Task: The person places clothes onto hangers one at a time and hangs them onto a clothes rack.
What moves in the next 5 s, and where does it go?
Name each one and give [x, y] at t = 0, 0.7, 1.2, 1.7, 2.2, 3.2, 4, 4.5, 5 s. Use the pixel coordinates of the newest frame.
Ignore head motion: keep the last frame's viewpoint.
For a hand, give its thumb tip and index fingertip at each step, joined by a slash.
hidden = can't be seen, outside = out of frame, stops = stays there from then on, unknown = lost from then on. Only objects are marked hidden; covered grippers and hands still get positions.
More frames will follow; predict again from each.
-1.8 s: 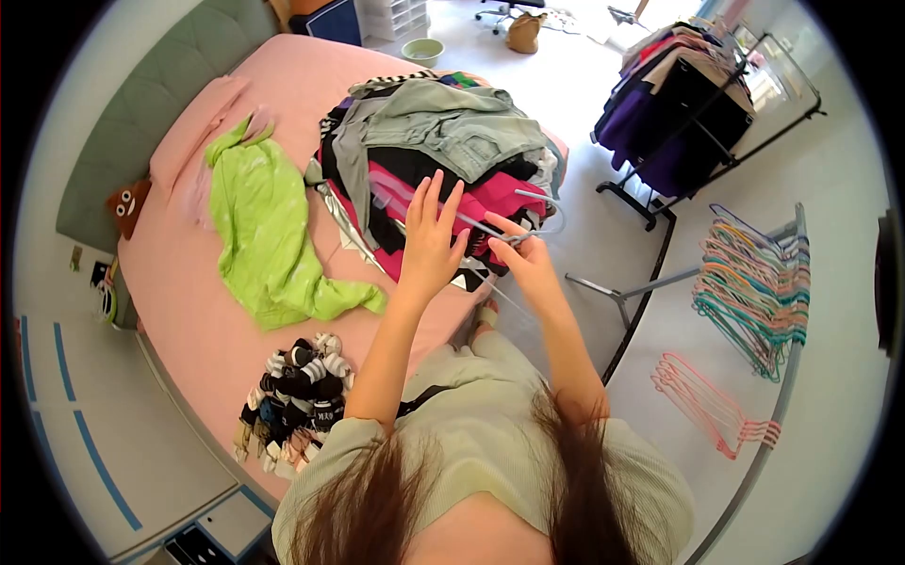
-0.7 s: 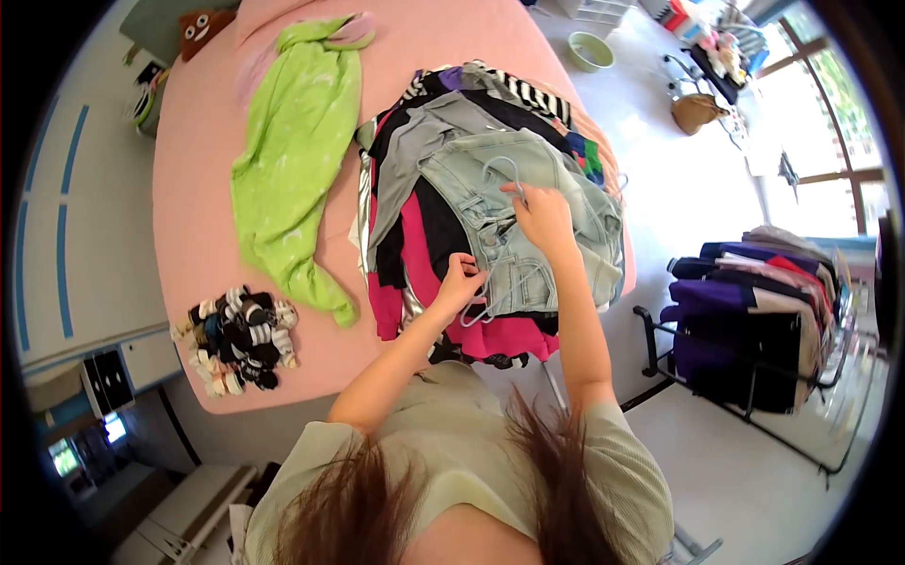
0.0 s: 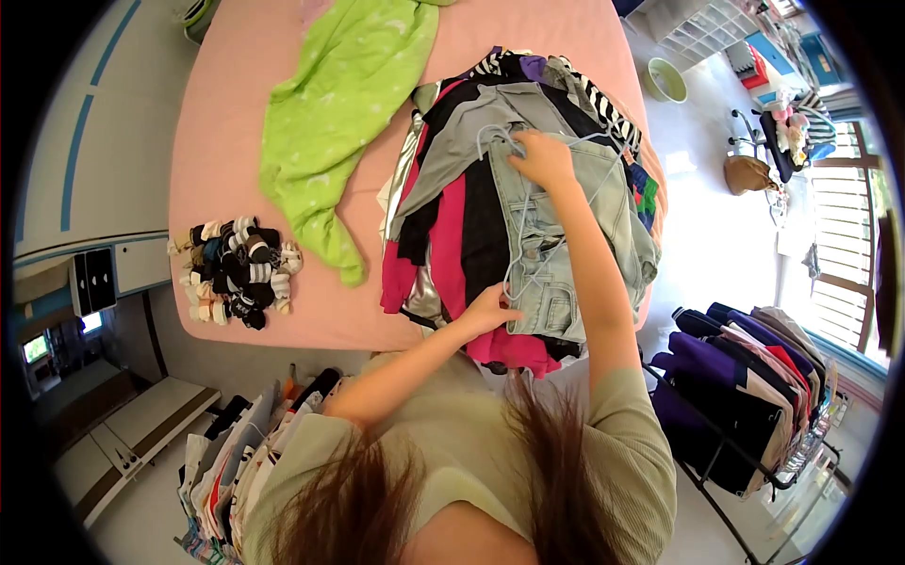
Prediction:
light blue hanger: [532, 191] [603, 308] [530, 484] [445, 539] [455, 552] outside outside outside outside
light denim shorts: [573, 233] [551, 285] [556, 404] [470, 486] [452, 485] [401, 512] [352, 511] [357, 494] [382, 476]
left hand: [520, 315]/[520, 296] [452, 275]/[459, 247] [421, 351]/[430, 330] [413, 451]/[424, 444] [417, 514]/[440, 524] outside outside [356, 562]/[358, 555] [366, 555]/[371, 548]
right hand: [512, 157]/[513, 137] [699, 305]/[707, 295] [604, 532]/[612, 524] outside outside outside outside outside [383, 522]/[393, 528]

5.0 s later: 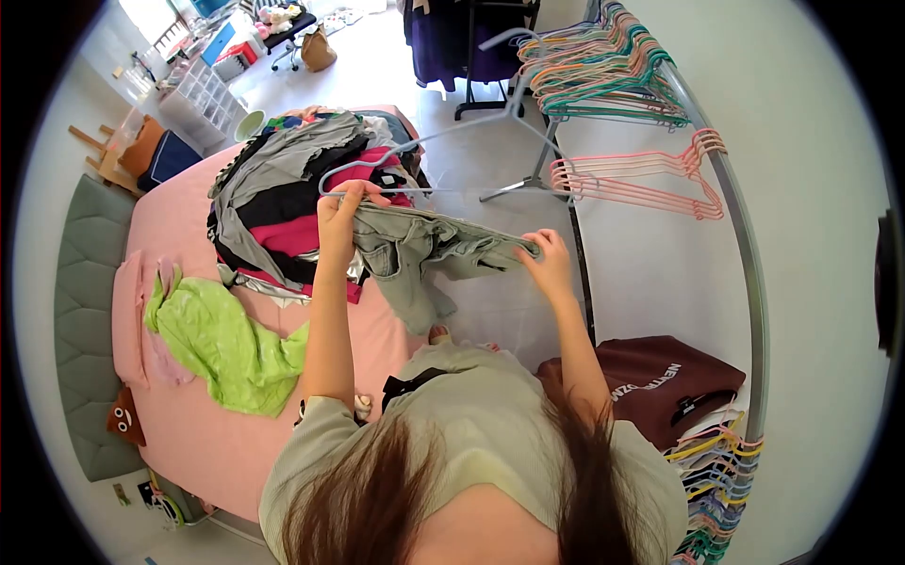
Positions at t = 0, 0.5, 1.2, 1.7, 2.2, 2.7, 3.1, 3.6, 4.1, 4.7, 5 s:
light blue hanger: [481, 148] [483, 127] [536, 144] [567, 200] [567, 260] [587, 334] [615, 359] [652, 367] [677, 392] [694, 413] [690, 416]
light denim shorts: [431, 251] [449, 236] [498, 238] [494, 262] [506, 280] [531, 333] [574, 339] [595, 346] [624, 358] [626, 375] [644, 372]
left hand: [356, 182]/[376, 189] [348, 160]/[367, 169] [401, 147]/[416, 161] [439, 147]/[450, 162] [484, 166]/[489, 176] [551, 243]/[564, 223] [565, 365]/[574, 369] [595, 412]/[615, 398] [634, 437]/[655, 427] [623, 456]/[649, 443] [628, 437]/[661, 424]
right hand: [518, 251]/[526, 239] [553, 222]/[585, 205] [627, 218]/[676, 229] [624, 273]/[621, 269] [586, 331]/[584, 347] [585, 370]/[568, 371] [618, 364]/[602, 355] [653, 382]/[656, 365] [680, 418]/[699, 403] [668, 429]/[705, 432] [669, 413]/[713, 418]

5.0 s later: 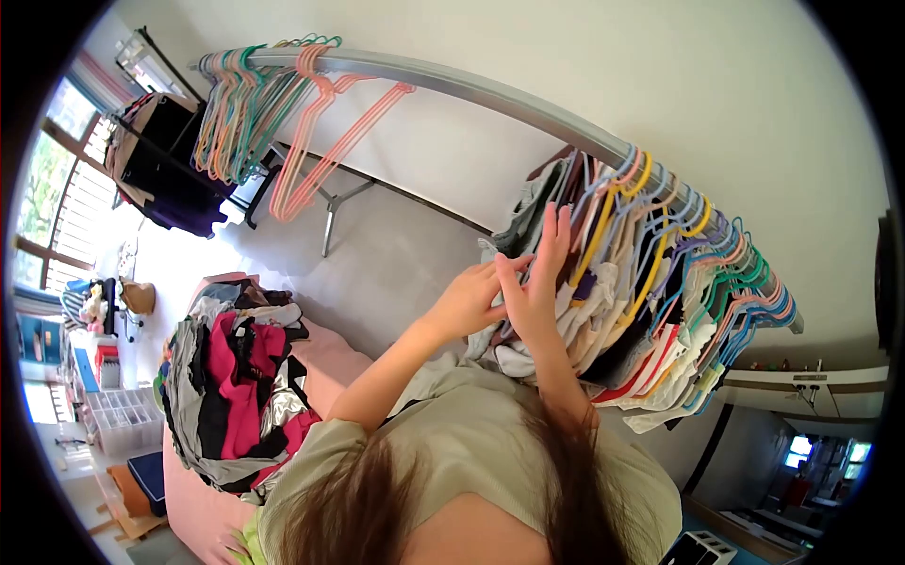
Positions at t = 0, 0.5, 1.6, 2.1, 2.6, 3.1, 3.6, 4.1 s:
green hanger: hidden hidden [250, 103] [255, 89] [246, 92] [190, 182] [178, 358] [201, 430]
left hand: [517, 305]/[529, 264] [331, 242]/[325, 203] [233, 161]/[230, 148] [250, 135]/[243, 124] [230, 138]/[229, 133] [185, 238]/[183, 233] [190, 375]/[183, 374] [208, 451]/[196, 448]
right hand: [502, 258]/[552, 206] [321, 235]/[341, 187] [252, 104]/[267, 97] [250, 97]/[262, 93] [245, 97]/[249, 88] [188, 190]/[186, 172] [174, 360]/[164, 338] [189, 419]/[194, 417]

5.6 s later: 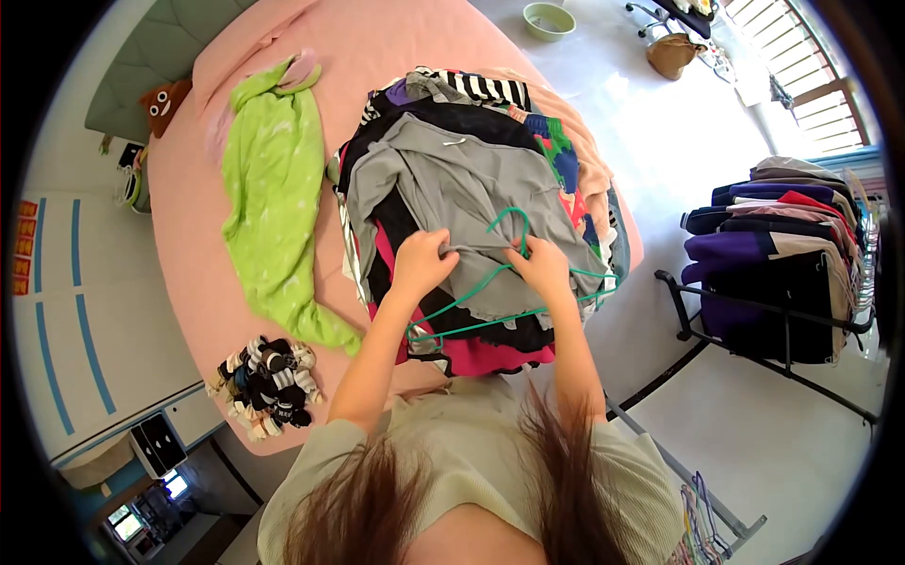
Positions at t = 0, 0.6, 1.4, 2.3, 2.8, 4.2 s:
green hanger: [512, 290] [532, 272] [520, 252] [434, 485] outside outside
gray long-sleeve top: [467, 205] [471, 247] [493, 254] [522, 295] [518, 366] [471, 528]
left hand: [450, 253]/[440, 248] [420, 205]/[416, 193] [439, 195]/[438, 194] [439, 396]/[460, 407] [472, 438]/[494, 442] [461, 557]/[466, 561]
right hand: [508, 251]/[517, 248] [537, 239]/[543, 234] [536, 206]/[537, 196] [451, 470]/[447, 461] [456, 562]/outside outside

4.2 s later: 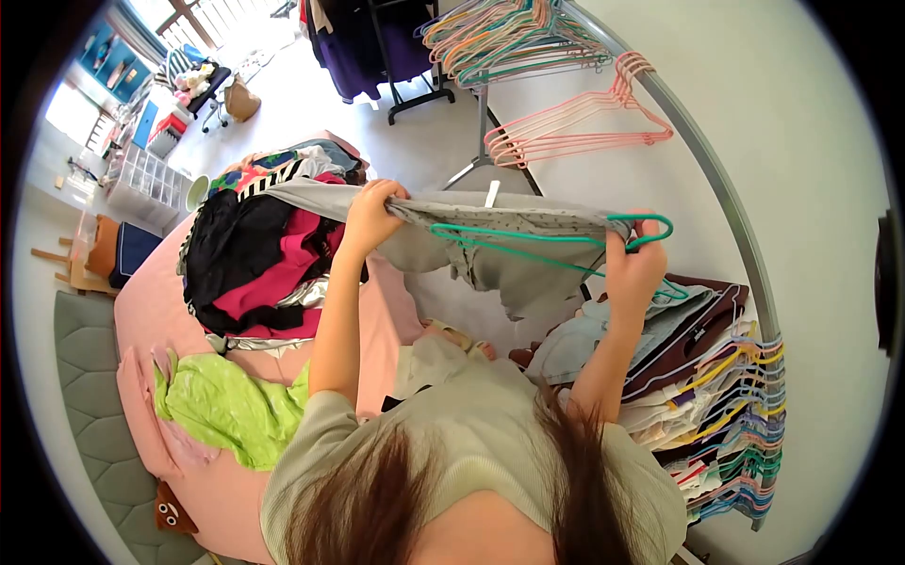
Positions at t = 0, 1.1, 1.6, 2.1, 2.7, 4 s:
green hanger: [566, 247] [645, 262] [614, 251] [599, 238] [607, 250] [533, 174]
gray long-sleeve top: [502, 247] [535, 229] [511, 235] [519, 220] [556, 239] [522, 211]
left hand: [405, 209]/[398, 200] [450, 161]/[454, 149] [461, 153]/[456, 158] [531, 172]/[534, 163] [591, 202]/[594, 193] [493, 141]/[495, 143]
right hand: [611, 225]/[625, 219] [703, 266]/[714, 264] [666, 235]/[675, 238] [645, 218]/[654, 222] [627, 202]/[631, 204] [656, 237]/[654, 231]

